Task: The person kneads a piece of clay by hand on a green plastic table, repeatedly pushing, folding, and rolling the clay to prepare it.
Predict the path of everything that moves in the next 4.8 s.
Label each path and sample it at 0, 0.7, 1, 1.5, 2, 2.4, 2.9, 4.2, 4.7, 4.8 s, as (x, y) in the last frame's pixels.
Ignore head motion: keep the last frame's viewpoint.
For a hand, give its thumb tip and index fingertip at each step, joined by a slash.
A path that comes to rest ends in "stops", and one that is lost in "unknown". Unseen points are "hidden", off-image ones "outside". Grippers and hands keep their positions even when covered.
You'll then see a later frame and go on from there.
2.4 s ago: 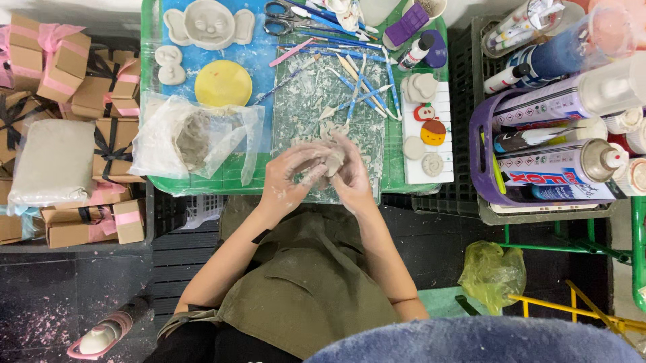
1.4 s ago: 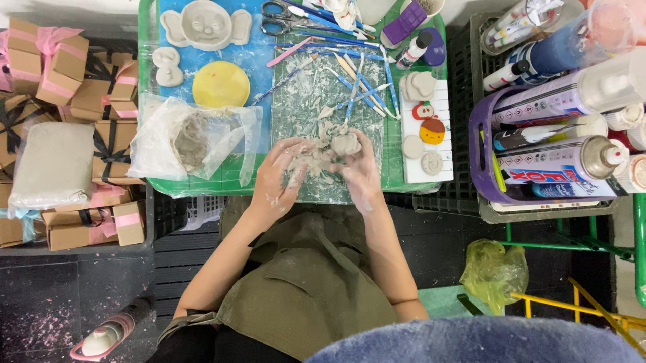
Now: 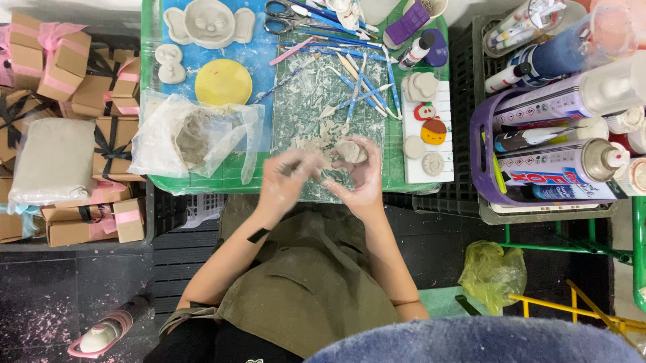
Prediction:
small lump of grey clay: (350, 151) (337, 155) (339, 157) (354, 164) (340, 177) (355, 149) (312, 188) (341, 170) (330, 184) hidden
left hand: (323, 169)/(324, 167) (323, 169)/(330, 152) (323, 174)/(334, 160) (295, 156)/(329, 141) (280, 181)/(340, 181) (256, 144)/(343, 157) (266, 140)/(326, 120) (337, 145)/(355, 100) (292, 170)/(329, 119) (267, 144)/(313, 99)
right hand: (325, 184)/(357, 139) (344, 171)/(340, 144) (338, 169)/(339, 145) (368, 161)/(365, 156) (335, 167)/(327, 175) (383, 133)/(359, 137) (315, 194)/(304, 156) (356, 185)/(366, 152) (335, 175)/(362, 114) (296, 231)/(320, 165)

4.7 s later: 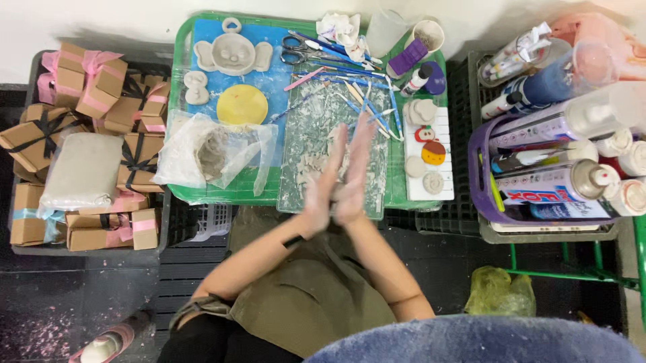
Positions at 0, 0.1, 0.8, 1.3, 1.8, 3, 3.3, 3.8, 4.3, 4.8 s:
small lump of grey clay: (337, 187) hidden hidden hidden hidden (363, 173) (329, 158) (347, 174) (312, 157) (324, 163)
left hand: (303, 173)/(338, 130) (282, 150)/(324, 114) (281, 162)/(314, 138) (296, 138)/(322, 120) (296, 135)/(332, 121) (338, 175)/(340, 151) (325, 160)/(334, 143) (346, 193)/(342, 159) (334, 176)/(319, 142) (332, 180)/(317, 147)
right hand: (342, 177)/(366, 126) (305, 226)/(329, 166) (296, 243)/(295, 177) (325, 146)/(354, 111) (329, 188)/(341, 123) (408, 151)/(379, 180) (367, 181)/(355, 160) (351, 180)/(339, 171) (369, 188)/(375, 144) (377, 194)/(364, 157)

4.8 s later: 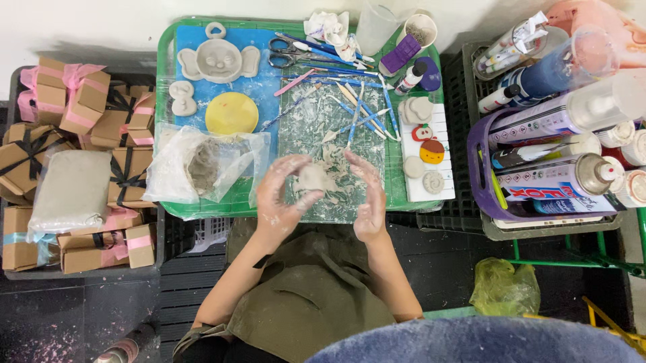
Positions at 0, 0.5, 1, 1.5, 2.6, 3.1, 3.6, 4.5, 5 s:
small lump of grey clay: (311, 177) (314, 181) (308, 180) (305, 174) (298, 138) (304, 137) stops
left hand: (322, 192)/(304, 160) (324, 197)/(312, 168) (316, 194)/(305, 169) (313, 188)/(303, 163) (304, 148)/(294, 123) (341, 184)/(338, 155) (341, 186)/(343, 161) (344, 199)/(341, 192) (336, 195)/(336, 187)
right hand: (367, 204)/(353, 168) (357, 177)/(351, 187) (357, 181)/(348, 185) (357, 177)/(361, 189) (375, 180)/(384, 147) (378, 205)/(384, 163) (340, 220)/(370, 176) (340, 229)/(353, 175) (338, 235)/(346, 180)

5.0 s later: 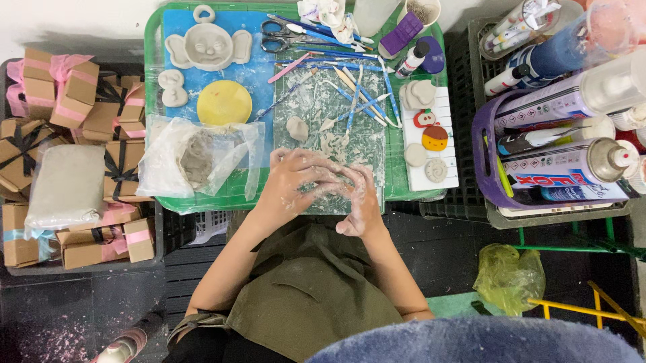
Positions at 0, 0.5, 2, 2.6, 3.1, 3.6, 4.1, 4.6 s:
small lump of grey clay: (297, 128) (297, 128) (310, 151) (339, 190) (335, 179) (306, 166) (318, 173) (335, 184)
left hand: (332, 189)/(332, 181) (334, 194)/(337, 186) (317, 164)/(306, 138) (341, 206)/(335, 181) (339, 195)/(328, 168) (309, 178)/(296, 153) (322, 188)/(310, 162) (340, 201)/(329, 171)
right hand: (335, 230)/(343, 173) (334, 239)/(333, 184) (417, 168)/(389, 163) (420, 164)/(384, 148) (418, 157)/(380, 144) (426, 152)/(396, 149) (430, 155)/(400, 156) (433, 161)/(388, 147)

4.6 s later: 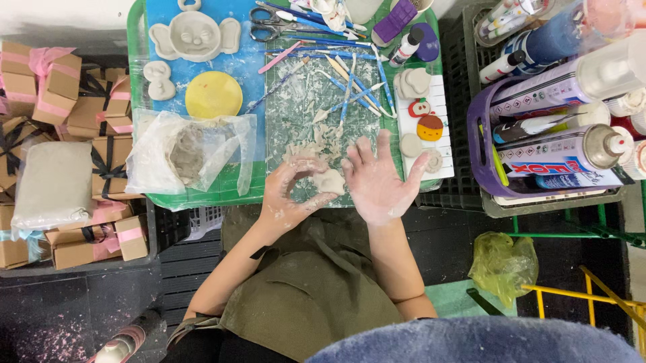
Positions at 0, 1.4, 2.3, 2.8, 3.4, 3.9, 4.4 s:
small lump of grey clay: (329, 182) (348, 179) (324, 182) (345, 156) (319, 175) (344, 168) (348, 155)
left hand: (334, 198)/(322, 168) (345, 187)/(339, 169) (328, 170)/(310, 120) (330, 168)/(291, 113) (319, 155)/(295, 120) (333, 172)/(292, 113) (320, 161)/(293, 117)
right hand: (430, 156)/(383, 142) (385, 133)/(352, 120) (316, 203)/(317, 171) (351, 137)/(341, 138) (322, 166)/(323, 170) (359, 149)/(349, 154) (355, 148)/(350, 134)

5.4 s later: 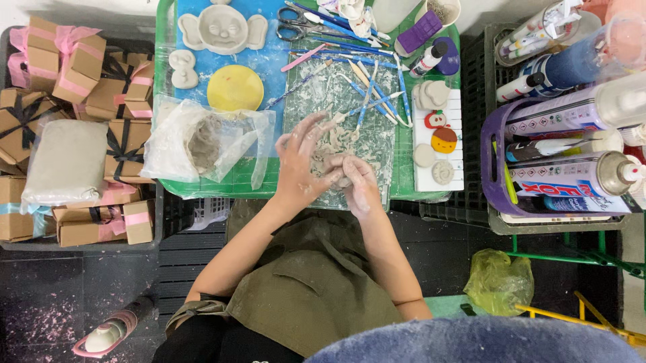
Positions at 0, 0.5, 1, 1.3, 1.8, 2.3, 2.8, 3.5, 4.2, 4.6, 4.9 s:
small lump of grey clay: (343, 173) (357, 159) (361, 160) (353, 166) (357, 164) (308, 160) (370, 172) (305, 164) (320, 183) (324, 189) (327, 171)
left hand: (343, 171)/(333, 127) (316, 144)/(328, 143) (294, 136)/(341, 127) (291, 126)/(342, 113) (356, 172)/(357, 134) (321, 140)/(324, 151) (261, 129)/(332, 111) (297, 126)/(306, 158) (303, 139)/(332, 173) (308, 145)/(324, 194) (310, 154)/(328, 174)
right hand: (346, 160)/(336, 168) (362, 152)/(353, 140) (380, 145)/(368, 160) (357, 167)/(361, 134) (375, 133)/(405, 89) (393, 145)/(382, 123) (399, 153)/(379, 170) (371, 172)/(384, 137) (328, 183)/(325, 166) (332, 188)/(334, 182) (359, 161)/(354, 153)

